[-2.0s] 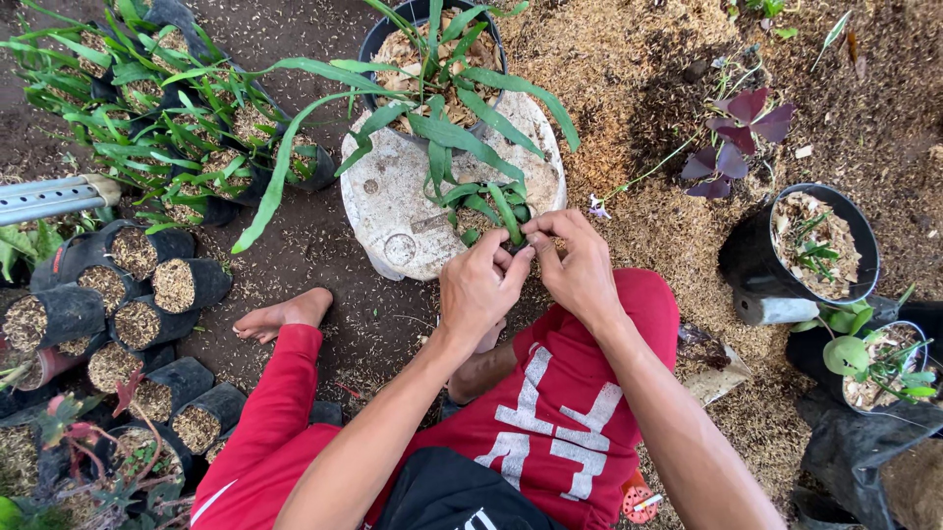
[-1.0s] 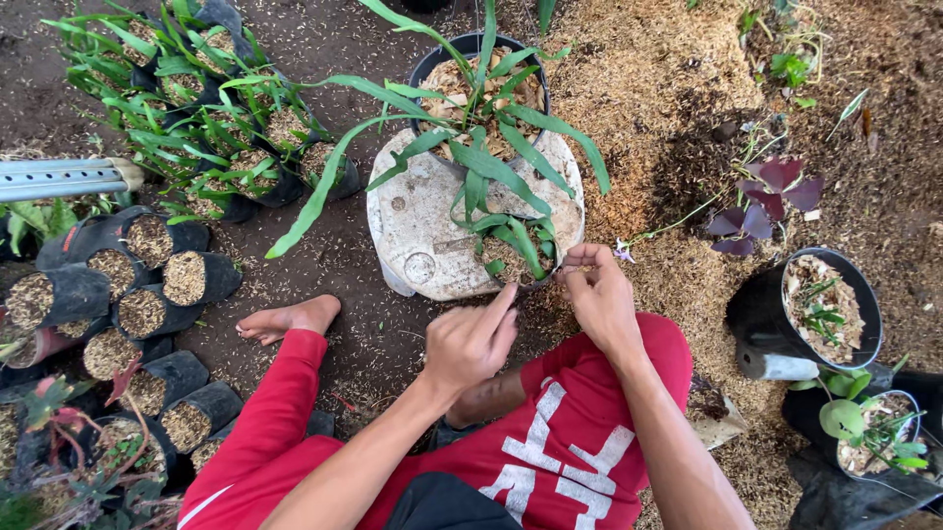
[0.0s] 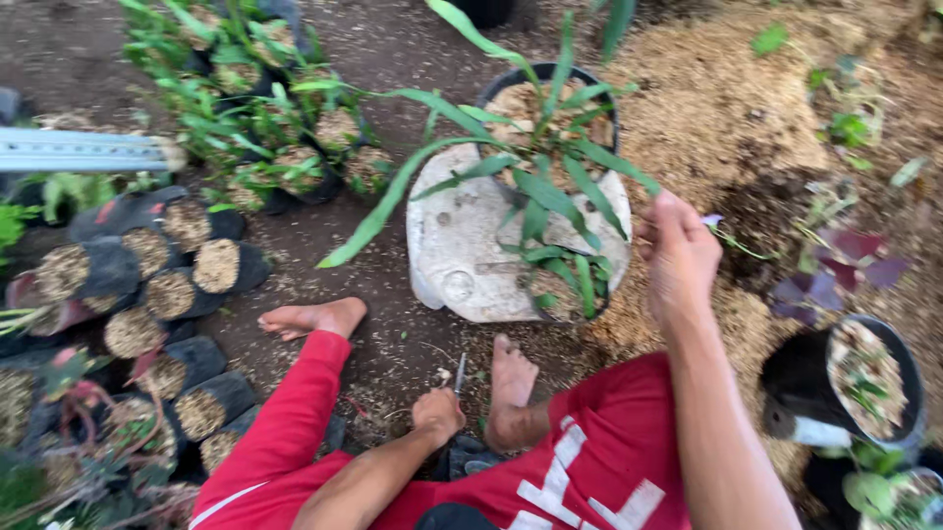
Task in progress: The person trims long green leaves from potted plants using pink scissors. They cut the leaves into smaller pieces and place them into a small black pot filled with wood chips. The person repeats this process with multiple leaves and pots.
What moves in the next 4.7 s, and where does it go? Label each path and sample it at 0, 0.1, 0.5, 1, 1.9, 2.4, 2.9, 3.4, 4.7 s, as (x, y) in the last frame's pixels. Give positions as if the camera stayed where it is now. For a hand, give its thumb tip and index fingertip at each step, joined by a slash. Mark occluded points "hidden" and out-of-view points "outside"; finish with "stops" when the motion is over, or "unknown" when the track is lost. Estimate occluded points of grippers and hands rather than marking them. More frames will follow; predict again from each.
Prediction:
pink-handled scissors: (457, 386) (456, 387) (457, 385) (496, 330) (708, 154) (696, 156) (748, 179) (440, 392) (497, 453)
long green leaf cutting: (631, 169) (631, 168) (642, 164) (674, 162) (681, 156) (682, 158) (698, 167) (728, 205) (554, 326)
left hand: (464, 406)/(450, 398) (463, 410)/(450, 396) (469, 416)/(459, 413) (483, 384)/(490, 366) (663, 208)/(666, 218) (656, 211)/(658, 218) (652, 280)/(658, 261) (422, 403)/(411, 398) (553, 371)/(549, 361)
right hand: (666, 200)/(655, 198) (668, 195)/(657, 197) (677, 184)/(670, 185) (682, 165)/(673, 164) (706, 159)/(692, 165) (709, 160)/(694, 168) (730, 168)/(711, 171) (752, 203)/(740, 198) (591, 366)/(584, 347)

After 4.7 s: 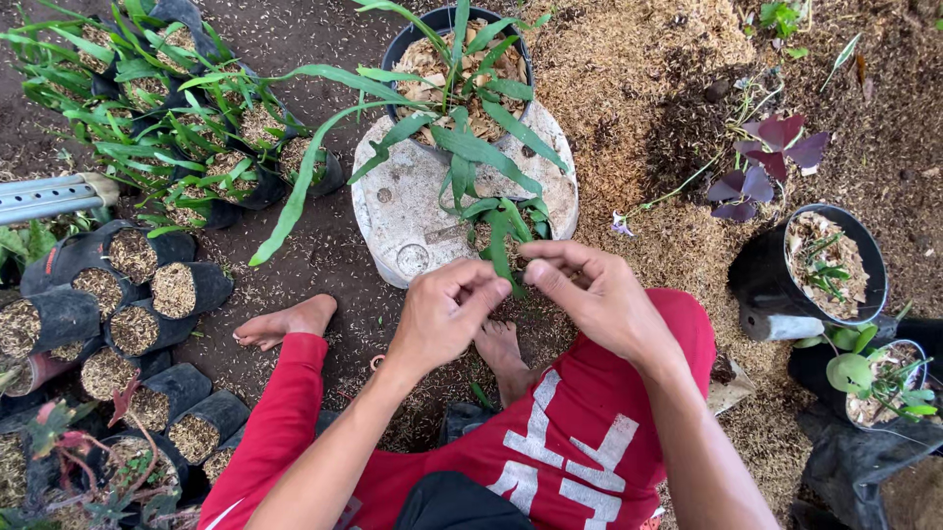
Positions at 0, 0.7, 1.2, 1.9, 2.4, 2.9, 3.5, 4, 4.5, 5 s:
long green leaf cutting: (500, 250) (500, 237) (506, 238) (520, 244) (529, 254) (533, 254) (539, 256) (532, 259) (534, 251) (539, 243)
left hand: (501, 290)/(497, 283) (500, 267)/(493, 257) (503, 266)/(495, 254) (513, 266)/(510, 253) (518, 273)/(516, 258) (524, 272)/(520, 263) (530, 273)/(524, 266) (532, 276)/(522, 264) (527, 279)/(521, 236) (475, 259)/(472, 262)
right hand: (534, 276)/(528, 262) (530, 280)/(529, 270) (535, 278)/(530, 271) (537, 273)/(535, 266) (540, 272)/(539, 265) (543, 270)/(541, 263) (546, 269)/(543, 261) (547, 269)/(548, 260) (554, 270)/(569, 250) (568, 263)/(575, 220)

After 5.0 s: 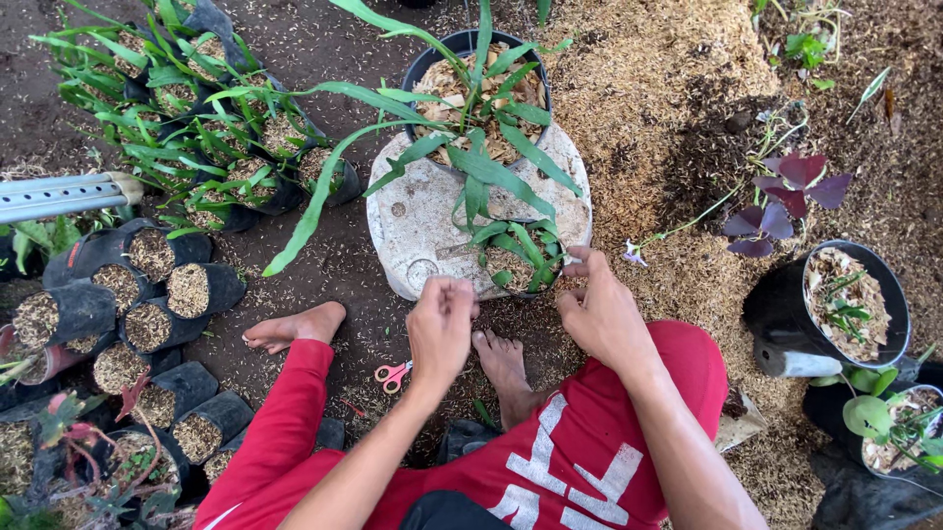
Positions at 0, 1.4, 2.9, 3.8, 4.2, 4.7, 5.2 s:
small black polybag pot full of leaf cuttings: (519, 259) (352, 306) (306, 211) stops
left hand: (472, 287)/(470, 289) (327, 328)/(340, 324) (399, 351)/(399, 347) outside outside outside outside
right hand: (567, 297)/(577, 253) (562, 273)/(555, 250) (530, 293)/(544, 312) (547, 320)/(550, 315) (542, 328)/(545, 319) (539, 366)/(537, 346) (604, 241)/(582, 249)

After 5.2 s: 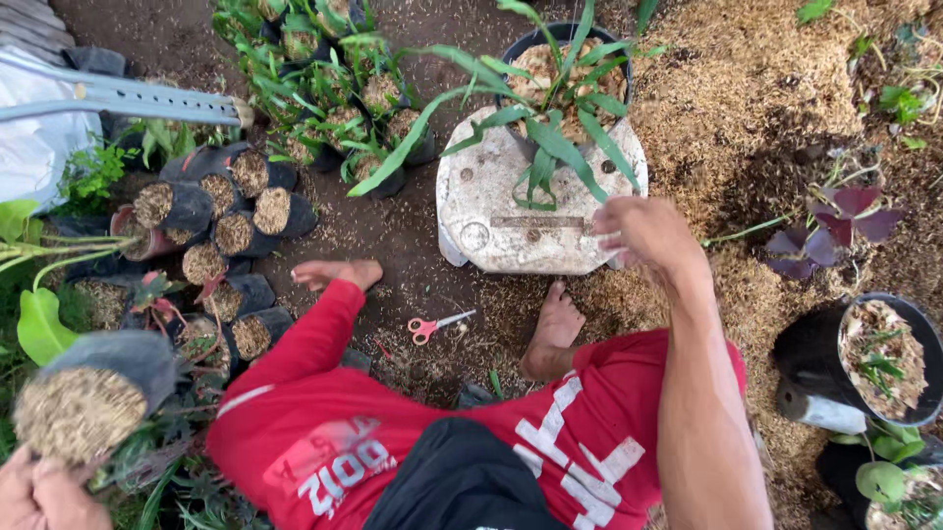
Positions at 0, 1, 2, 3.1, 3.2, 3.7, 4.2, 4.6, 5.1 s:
pink-handled scissors: (435, 325) (433, 301) (428, 316) (571, 218) (575, 211) (573, 211) (479, 334) (465, 327) (465, 319)
small black polybag pot of husk mix: (94, 397) (499, 190) stops
pointed green leaf cutting: (586, 177) (586, 177) (603, 177) (650, 160) (651, 160) (649, 163) (653, 145) (548, 152) (483, 212)
left hand: (62, 443)/(84, 438) (427, 273)/(418, 263) (421, 322)/(420, 301) (571, 243)/(581, 221) (570, 239)/(582, 216) (566, 237)/(580, 211) (467, 339)/(463, 326) (457, 326)/(454, 324) (494, 242)/(491, 227)
right hand: (608, 212)/(591, 219) (581, 187)/(565, 182) (575, 166)/(568, 166) (639, 154)/(628, 159) (640, 155)/(629, 159) (639, 156)/(630, 161) (627, 143)/(618, 143) (532, 176)/(536, 168) (503, 223)/(501, 216)

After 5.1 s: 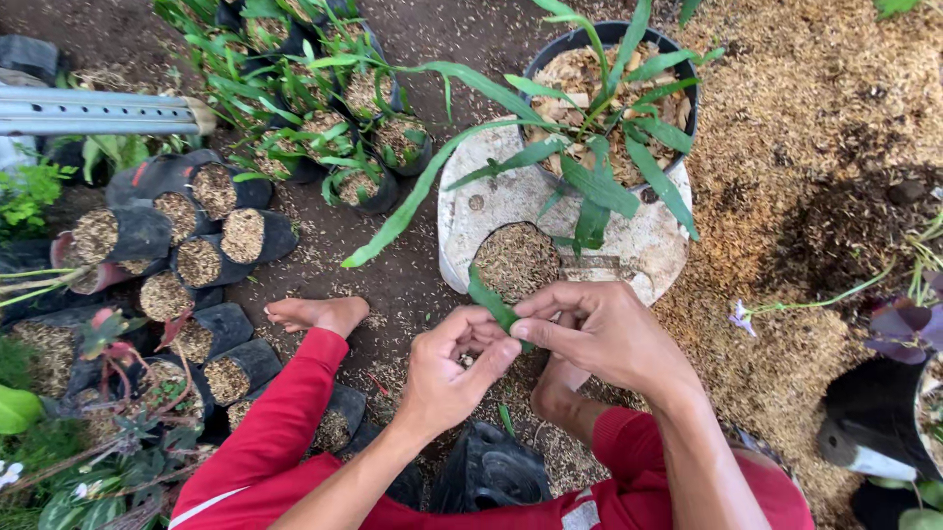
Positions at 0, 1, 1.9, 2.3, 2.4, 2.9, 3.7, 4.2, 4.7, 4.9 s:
pointed green leaf cutting: (497, 306) (506, 288) (535, 315) (541, 317) (540, 313) (546, 313) stops
left hand: (512, 348)/(506, 321) (512, 298)/(504, 297) (528, 319)/(525, 309) (532, 323)/(528, 310) (533, 322)/(527, 310) (535, 330)/(529, 286) (456, 395)/(443, 379) (445, 409)/(438, 386) (444, 398)/(442, 382) (438, 394)/(444, 373)
right hand: (524, 329)/(521, 312) (549, 297)/(560, 315) (557, 301)/(555, 307) (557, 300)/(554, 311) (558, 301)/(554, 310) (561, 299)/(557, 307) (672, 215)/(636, 220) (712, 207)/(690, 217) (638, 221)/(630, 216) (608, 236)/(597, 219)

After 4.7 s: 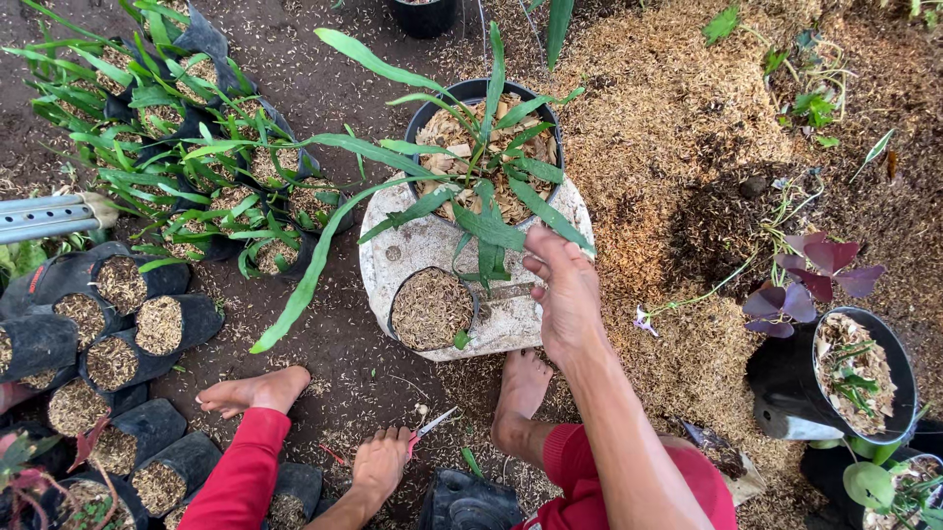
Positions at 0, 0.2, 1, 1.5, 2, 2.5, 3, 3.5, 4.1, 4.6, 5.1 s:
pink-handled scissors: (417, 434) (418, 436) (420, 411) (425, 260) (423, 250) (370, 359) (404, 450) (405, 456) (407, 466) stops
broad green leaf cutting: (491, 228) (492, 229) (486, 226) (499, 216) (505, 218) (537, 224) (519, 317) (424, 423) (351, 342) (376, 366) (416, 328)
left hand: (403, 448)/(399, 431) (397, 445)/(400, 422) (417, 453)/(431, 429) (417, 280)/(431, 294) (407, 266)/(422, 278) (366, 416)/(382, 386) (394, 465)/(385, 467) (446, 463)/(439, 438) (362, 354)/(376, 329) (386, 378)/(398, 359) (431, 343)/(433, 345)
right hand: (533, 240)/(529, 236) (509, 259)/(501, 244) (509, 237)/(510, 239) (526, 229)/(530, 229) (534, 228)/(536, 230) (581, 220)/(576, 226) (534, 304)/(528, 298) (437, 421)/(438, 404) (479, 383)/(496, 344) (482, 349)/(495, 306) (467, 333)/(483, 354)

